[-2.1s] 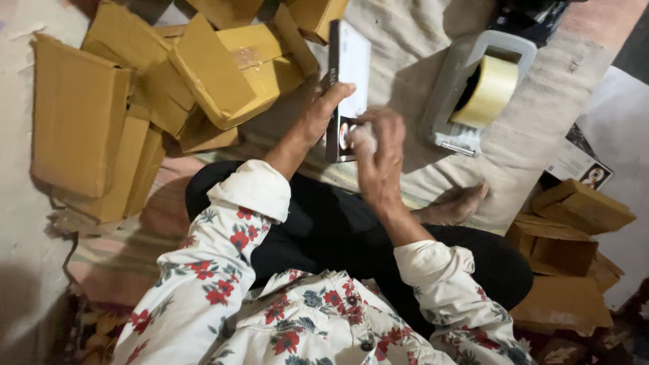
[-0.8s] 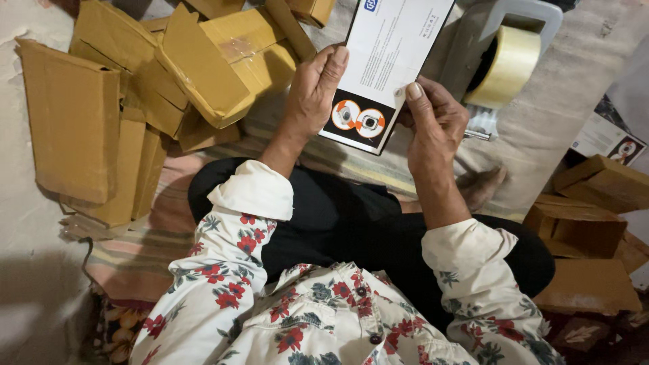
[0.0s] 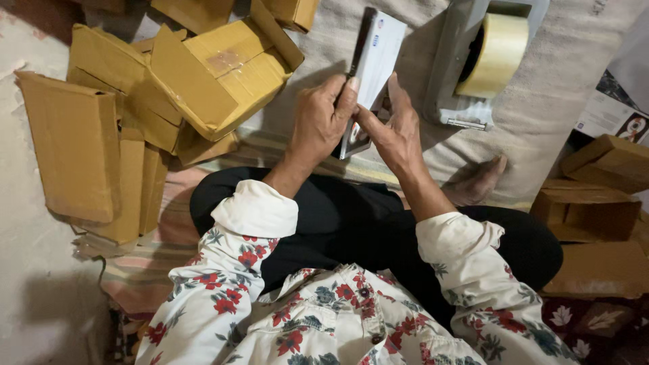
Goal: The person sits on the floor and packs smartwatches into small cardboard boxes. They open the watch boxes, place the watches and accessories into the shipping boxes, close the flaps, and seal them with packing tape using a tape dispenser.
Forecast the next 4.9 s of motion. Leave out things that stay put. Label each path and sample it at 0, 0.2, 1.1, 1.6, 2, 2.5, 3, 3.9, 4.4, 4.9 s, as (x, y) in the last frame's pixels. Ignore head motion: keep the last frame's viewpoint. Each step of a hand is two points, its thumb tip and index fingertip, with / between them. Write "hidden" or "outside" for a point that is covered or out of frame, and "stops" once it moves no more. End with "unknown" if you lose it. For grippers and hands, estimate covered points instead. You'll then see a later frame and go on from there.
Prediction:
black smartwatch box lid: (359, 66) (365, 80) (336, 61) (345, 72) (366, 47) stops
white box tray with smartwatch and orange strap: (375, 76) (382, 70) (416, 74) (426, 68) (389, 80) (365, 127) (403, 110) (407, 99) (375, 59) (389, 65)
left hand: (361, 84)/(352, 96) (362, 90)/(352, 86) (359, 80)/(322, 9) (340, 82)/(342, 45) (385, 86)/(354, 59) (361, 57)/(353, 75) (379, 131)/(371, 112) (340, 70)/(355, 77) (298, 53)/(313, 40) (301, 45)/(327, 33)
right hand: (357, 108)/(379, 76) (374, 112)/(380, 71) (435, 91)/(424, 69) (442, 84)/(434, 66) (397, 99)/(391, 75) (383, 104)/(373, 92) (451, 73)/(462, 64) (336, 139)/(354, 78) (327, 150)/(351, 84) (453, 67)/(491, 36)

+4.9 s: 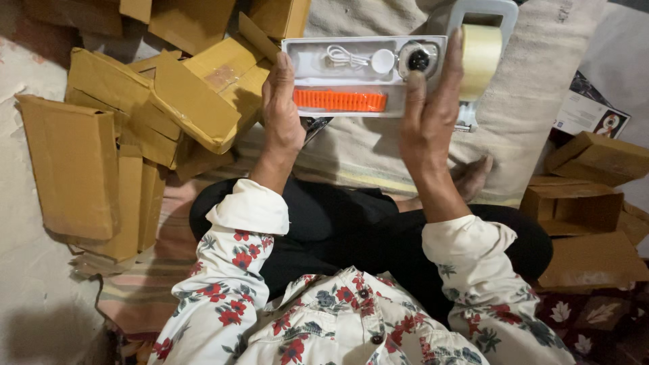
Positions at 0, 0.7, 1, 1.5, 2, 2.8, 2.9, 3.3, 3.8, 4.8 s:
white box tray with smartwatch and orange strap: (363, 76) (362, 92) (359, 98) (360, 97) (360, 98) (362, 100) (362, 100) (362, 99) (358, 117) (395, 63)
left hand: (280, 65)/(304, 52) (284, 68)/(287, 47) (280, 61)/(297, 58) (293, 74)/(296, 51) (292, 74)/(296, 52) (296, 73)/(301, 53) (295, 73)/(299, 54) (293, 71)/(299, 53) (329, 92)/(328, 103) (317, 65)/(312, 93)
right hand: (421, 73)/(452, 42) (443, 79)/(420, 88) (441, 86)/(427, 80) (432, 87)/(416, 82) (432, 87)/(416, 81) (433, 88)/(417, 83) (433, 88)/(417, 83) (433, 88)/(417, 83) (422, 72)/(408, 94) (417, 84)/(413, 83)

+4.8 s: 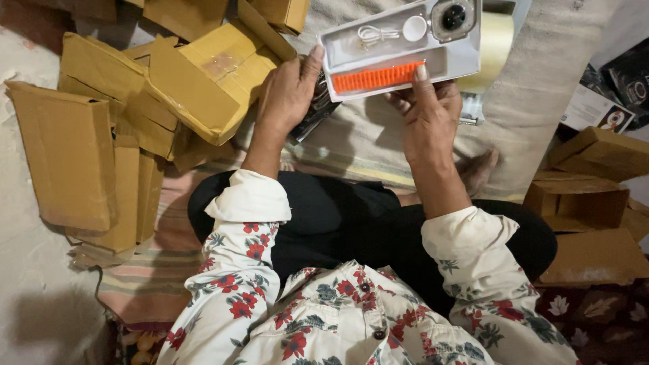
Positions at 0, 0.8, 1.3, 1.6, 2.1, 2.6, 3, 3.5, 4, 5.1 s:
black smartwatch box lid: (316, 109) (334, 67) (347, 69) (370, 80) (376, 85) (357, 90) (357, 89) (358, 88) (362, 91) (355, 94)
white box tray with smartwatch and orange strap: (401, 49) (456, 35) (368, 101) (404, 70) hidden hidden hidden hidden hidden hidden
left hand: (319, 50)/(313, 80) (340, 107)/(327, 38) (349, 92)/(343, 38) (368, 130)/(362, 47) (376, 118)/(352, 45) (349, 73)/(339, 64) (349, 70)/(337, 62) (350, 68)/(340, 60) (357, 75)/(345, 65) (359, 80)/(344, 67)
right hand: (423, 71)/(418, 70) (486, 61)/(475, 56) (385, 93)/(376, 83) (389, 83)/(376, 73) (378, 91)/(378, 79) (372, 92)/(372, 79) (369, 96)/(369, 87) (370, 96)/(370, 88) (374, 92)/(376, 84) (374, 93)/(376, 87)

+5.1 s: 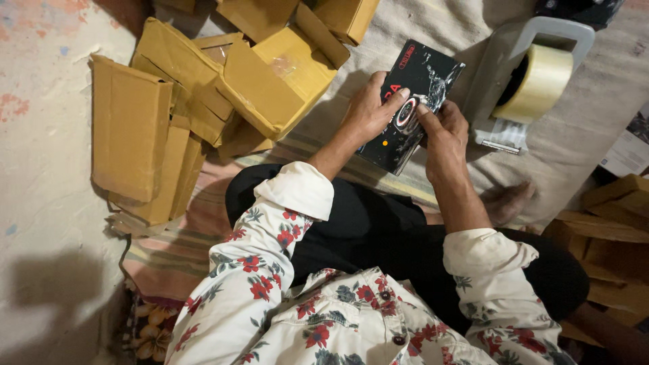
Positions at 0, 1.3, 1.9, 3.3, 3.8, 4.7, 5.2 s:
black smartwatch box lid: (410, 106) (410, 110) (418, 106) (581, 104) (514, 107) (454, 83) (417, 118)
small yellow-brown cardboard shipping box: (282, 73) (282, 73) (282, 73) (413, 57) (396, 68) (390, 81) (417, 82)
left hand: (407, 92)/(392, 78) (406, 94)/(396, 86) (353, 122)/(327, 41) (394, 64)/(385, 49) (371, 53)/(365, 43) (394, 128)/(377, 98) (415, 183)/(415, 154)
right hand: (422, 107)/(423, 101) (430, 105)/(430, 99) (441, 102)/(437, 97) (630, 95)/(592, 76) (545, 92)/(513, 84) (482, 81)/(460, 77) (442, 98)/(433, 100)

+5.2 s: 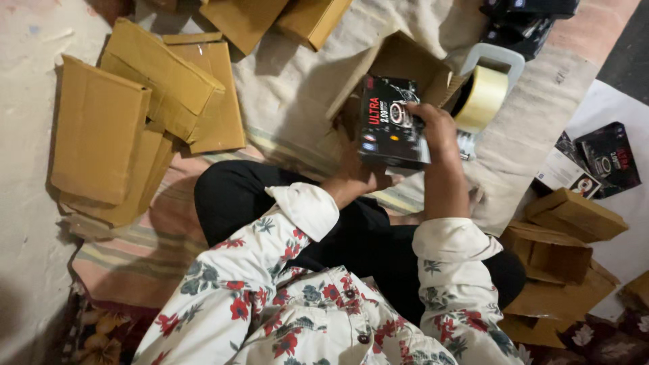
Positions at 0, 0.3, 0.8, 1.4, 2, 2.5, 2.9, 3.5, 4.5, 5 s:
black smartwatch box lid: (392, 122) (387, 102) (403, 108) (405, 101) (397, 115) stops
small yellow-brown cardboard shipping box: (396, 86) (386, 97) (386, 100) (383, 100) (377, 102) (382, 109) (381, 105) (376, 105) (373, 118) (377, 116)
left hand: (388, 180)/(389, 153) (367, 175)/(370, 161) (369, 176)/(368, 175) (367, 166)/(362, 163) (348, 164)/(366, 130) (367, 107)/(401, 85) (365, 112)/(386, 74) (349, 143)/(343, 141) (336, 128)/(332, 83) (343, 140)/(353, 106)
right hand: (416, 104)/(408, 106) (402, 107)/(419, 93) (400, 109)/(417, 81) (386, 115)/(389, 116) (399, 118)/(408, 90) (417, 108)/(414, 100) (422, 110)/(413, 107) (360, 125)/(412, 88) (409, 108)/(402, 95) (413, 115)/(416, 71)

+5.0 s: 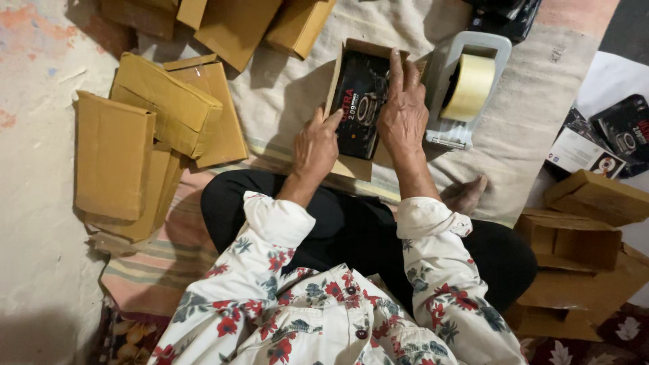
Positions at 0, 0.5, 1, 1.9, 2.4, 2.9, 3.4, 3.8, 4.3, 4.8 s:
small yellow-brown cardboard shipping box: (363, 106) (363, 103) (358, 103) (350, 104) (348, 96) (346, 97) (345, 95) (346, 98) (358, 97) (356, 97)
strip of clear packing tape: hidden hidden hidden hidden hidden (433, 133) (423, 139) (415, 152) (394, 157) (356, 94)
left hand: (333, 134)/(338, 99) (339, 146)/(332, 90) (356, 132)/(350, 90) (380, 138)/(361, 82) (421, 138)/(369, 78) (415, 133)/(365, 78) (415, 129)/(364, 76) (413, 128)/(365, 76) (382, 137)/(359, 83) (346, 141)/(343, 109)
right hand: (399, 101)/(396, 56) (390, 100)/(384, 93) (381, 95)/(404, 54) (385, 136)/(390, 133) (444, 112)/(441, 118) (431, 140)/(426, 148) (422, 146)/(418, 152) (421, 147)/(421, 155) (398, 160)/(394, 169) (366, 89)/(367, 101)

